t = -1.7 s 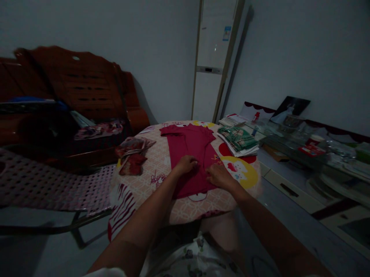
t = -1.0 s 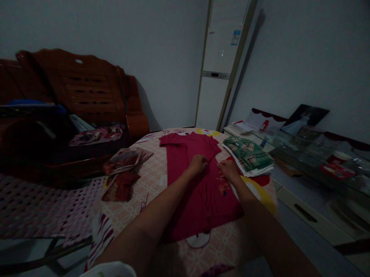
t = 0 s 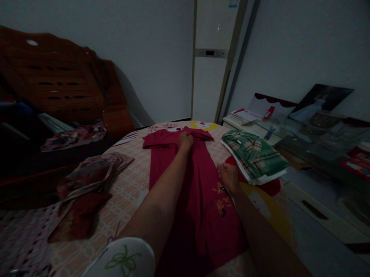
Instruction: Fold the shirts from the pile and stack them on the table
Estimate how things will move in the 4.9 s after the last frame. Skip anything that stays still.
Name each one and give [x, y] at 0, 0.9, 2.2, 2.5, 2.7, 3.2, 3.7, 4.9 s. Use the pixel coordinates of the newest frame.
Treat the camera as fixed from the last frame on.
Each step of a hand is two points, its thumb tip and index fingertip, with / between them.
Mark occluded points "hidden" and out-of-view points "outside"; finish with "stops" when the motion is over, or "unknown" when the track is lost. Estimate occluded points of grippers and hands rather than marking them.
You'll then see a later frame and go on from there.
magenta short-sleeved shirt: [188, 183] [188, 184] [184, 192] [186, 187] [185, 185] [186, 189] stops
left hand: [192, 137]/[193, 137] [185, 150]/[187, 138] unknown
right hand: [219, 165]/[220, 173] [213, 185]/[212, 187] [219, 240]/[210, 240] [209, 254]/[211, 254] [209, 247]/[216, 257] [211, 245]/[217, 255] [227, 222]/[228, 233] [216, 240]/[219, 247]

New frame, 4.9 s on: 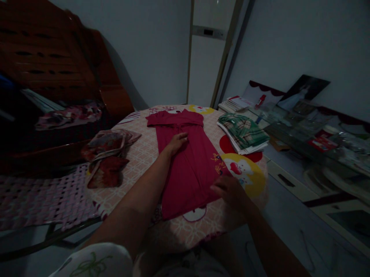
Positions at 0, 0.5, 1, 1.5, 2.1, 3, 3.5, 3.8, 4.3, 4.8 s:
right hand: [212, 186]/[214, 191] [229, 179]/[234, 184] [235, 180]/[239, 186] [218, 146]/[220, 152] [208, 138]/[210, 140] [201, 127]/[202, 129] [204, 129]/[203, 130] [202, 124]/[199, 123] stops

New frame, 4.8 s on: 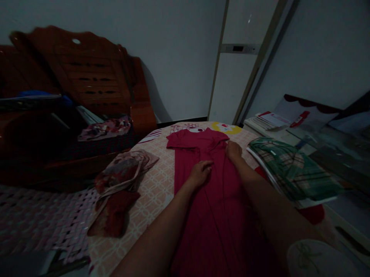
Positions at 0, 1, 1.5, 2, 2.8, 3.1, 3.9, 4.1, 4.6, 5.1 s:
right hand: [225, 146]/[225, 146] [242, 173]/[245, 176] [241, 174]/[243, 176] unknown

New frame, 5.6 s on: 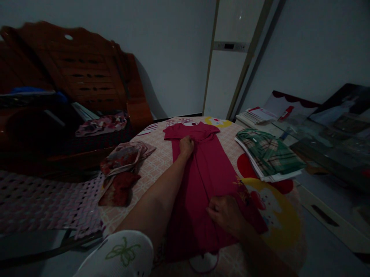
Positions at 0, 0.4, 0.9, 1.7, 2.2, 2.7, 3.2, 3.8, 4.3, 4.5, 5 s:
left hand: [191, 141]/[192, 141] [191, 141]/[192, 142] [196, 156]/[195, 149] [198, 156]/[196, 148] [200, 158]/[199, 149] [192, 156]/[194, 148] [191, 157]/[194, 152] [191, 158]/[194, 152] stops
right hand: [209, 208]/[211, 212] [209, 208]/[211, 212] [211, 224]/[213, 225] [223, 233]/[225, 238] [212, 219]/[215, 221] [231, 228]/[223, 219] [228, 235]/[224, 226] [226, 227]/[224, 224] [231, 182]/[234, 192] [232, 185]/[233, 190] [232, 189]/[231, 189]

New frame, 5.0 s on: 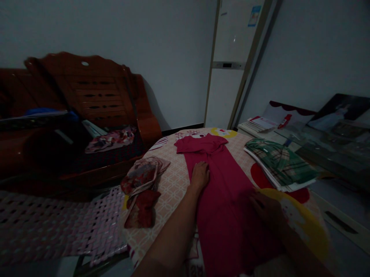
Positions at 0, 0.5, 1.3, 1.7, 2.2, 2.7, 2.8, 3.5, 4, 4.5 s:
magenta short-sleeved shirt: [221, 189] [220, 189] [222, 187] [226, 189] [221, 184] [221, 185] [221, 183] [214, 169] stops
left hand: [207, 171]/[208, 165] [207, 172]/[208, 165] [208, 171]/[210, 167] [237, 202]/[237, 204] [253, 268]/[248, 251] [246, 256]/[246, 252] [242, 249]/[246, 248] [200, 167]/[201, 166] [203, 183]/[198, 180] [205, 183]/[201, 179]
right hand: [252, 199]/[249, 199] [251, 199]/[250, 201] [251, 197]/[253, 203] [257, 204]/[256, 207] [278, 253]/[258, 239] [278, 239]/[261, 233] [277, 231]/[263, 229] [241, 167]/[235, 163] [243, 177]/[245, 180] [245, 177]/[243, 173]

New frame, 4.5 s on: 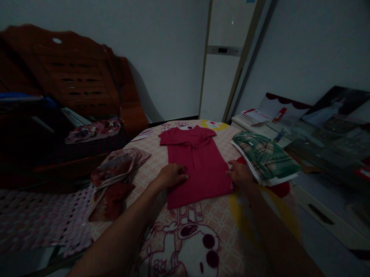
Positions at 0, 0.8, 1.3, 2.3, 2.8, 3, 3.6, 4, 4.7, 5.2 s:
magenta short-sleeved shirt: [194, 163] [194, 164] [194, 162] [193, 157] [195, 172] [196, 186] [197, 193] stops
left hand: [185, 177]/[182, 173] [192, 174]/[189, 172] [191, 166]/[189, 164] [187, 195]/[195, 186] [182, 210]/[189, 217] [182, 239]/[192, 250] [182, 155]/[186, 153] [183, 159]/[186, 156] [177, 153]/[180, 150] [166, 149]/[159, 150]
right hand: [228, 172]/[227, 168] [218, 171]/[213, 167] [220, 161]/[216, 159] [220, 184]/[211, 177] [229, 204]/[225, 211] [234, 231]/[225, 234] [219, 153]/[216, 154] [214, 156]/[212, 153] [227, 153]/[225, 155] [192, 168]/[189, 163]

